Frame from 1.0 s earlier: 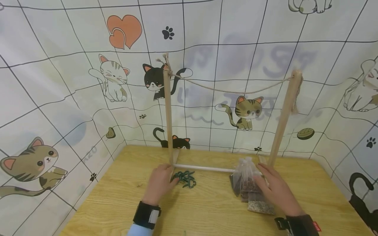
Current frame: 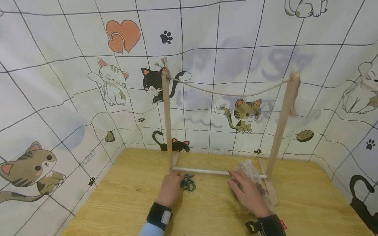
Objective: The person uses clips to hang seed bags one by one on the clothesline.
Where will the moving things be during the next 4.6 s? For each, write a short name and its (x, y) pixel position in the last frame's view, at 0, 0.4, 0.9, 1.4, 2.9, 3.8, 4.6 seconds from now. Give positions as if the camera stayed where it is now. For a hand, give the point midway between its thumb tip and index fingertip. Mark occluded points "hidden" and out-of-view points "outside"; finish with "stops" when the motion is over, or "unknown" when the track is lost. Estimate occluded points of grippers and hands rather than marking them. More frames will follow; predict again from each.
green plastic clip: hidden hidden (181, 182) (185, 178) (208, 185) (204, 183) (201, 181)
left hand: (184, 183) (182, 183) (185, 183) (194, 179) (210, 185) (207, 183) (203, 179)
right hand: (230, 175) (232, 175) (232, 176) (228, 177) (215, 186) (257, 171) (260, 175)

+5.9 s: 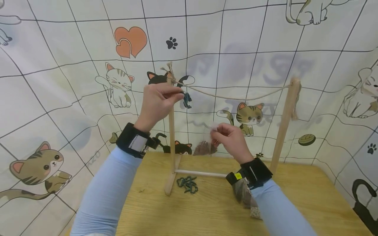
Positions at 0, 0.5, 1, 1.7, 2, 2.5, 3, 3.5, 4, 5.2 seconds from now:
green plastic clip: (186, 99) (183, 82) (185, 85) (187, 86) (187, 92) (195, 99) stops
mesh bag of reddish-brown seeds: (205, 142) (198, 126) (192, 110) (188, 106) (190, 111) (193, 116) stops
left hand: (185, 94) (182, 73) (184, 76) (189, 82) (189, 87) (183, 101) (178, 129) (184, 150) (188, 168) (192, 179)
right hand: (214, 134) (204, 117) (197, 98) (192, 92) (194, 99) (207, 109) (247, 125) (262, 149) (260, 166) (221, 181)

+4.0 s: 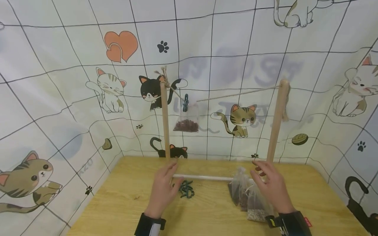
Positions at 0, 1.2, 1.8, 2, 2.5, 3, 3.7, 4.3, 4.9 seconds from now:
green plastic clip: hidden hidden hidden hidden (183, 185) (187, 179) (203, 183) stops
left hand: (183, 172) (188, 183) (188, 188) (186, 189) (183, 191) (192, 181) (205, 178) stops
right hand: (254, 167) (216, 184) (209, 187) (209, 187) (208, 188) (207, 187) (204, 185) (206, 185) (225, 180)

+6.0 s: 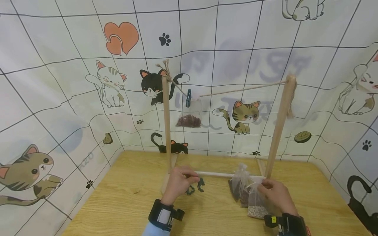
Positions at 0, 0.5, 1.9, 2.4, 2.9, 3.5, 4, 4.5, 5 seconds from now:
green plastic clip: (200, 184) (204, 185) (205, 108) (207, 92) (208, 95) (211, 99) (212, 97) (212, 103) (212, 103)
mesh bag of pale seeds: (257, 202) (257, 201) (226, 147) (219, 129) (213, 119) (210, 115) (212, 116) (212, 120) (212, 120)
left hand: (202, 179) (206, 180) (208, 101) (211, 81) (212, 85) (216, 89) (217, 93) (213, 98) (195, 108)
right hand: (262, 185) (261, 187) (233, 133) (229, 117) (222, 106) (218, 101) (220, 102) (227, 105) (257, 115)

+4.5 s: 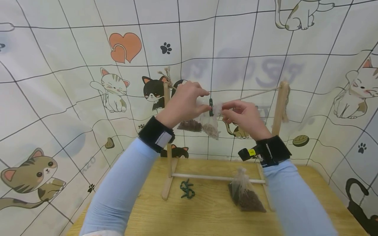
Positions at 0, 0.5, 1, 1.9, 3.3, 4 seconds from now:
left hand: (212, 102) (195, 111) (188, 139) (188, 167) (191, 187) (185, 191)
right hand: (225, 109) (254, 118) (258, 143) (237, 171) (205, 192) (206, 192)

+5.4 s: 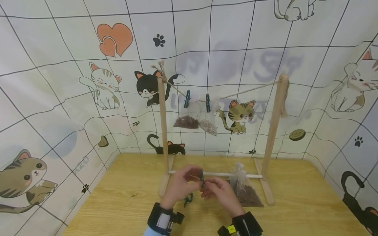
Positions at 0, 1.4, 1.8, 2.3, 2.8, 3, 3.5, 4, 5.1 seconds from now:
green plastic clip: (202, 180) (204, 181) (202, 181) (202, 182) (204, 183) (205, 184) (209, 181) (218, 147) (227, 93)
mesh bag of black seeds: (233, 181) (233, 181) (233, 181) (232, 183) (232, 183) (232, 182) (238, 183) (246, 176) (245, 125)
left hand: (205, 177) (204, 181) (203, 181) (203, 182) (204, 183) (205, 183) (208, 177) (216, 143) (226, 86)
right hand: (205, 183) (216, 181) (240, 170) (242, 170) (240, 174) (239, 173) (240, 169) (243, 159) (243, 107)

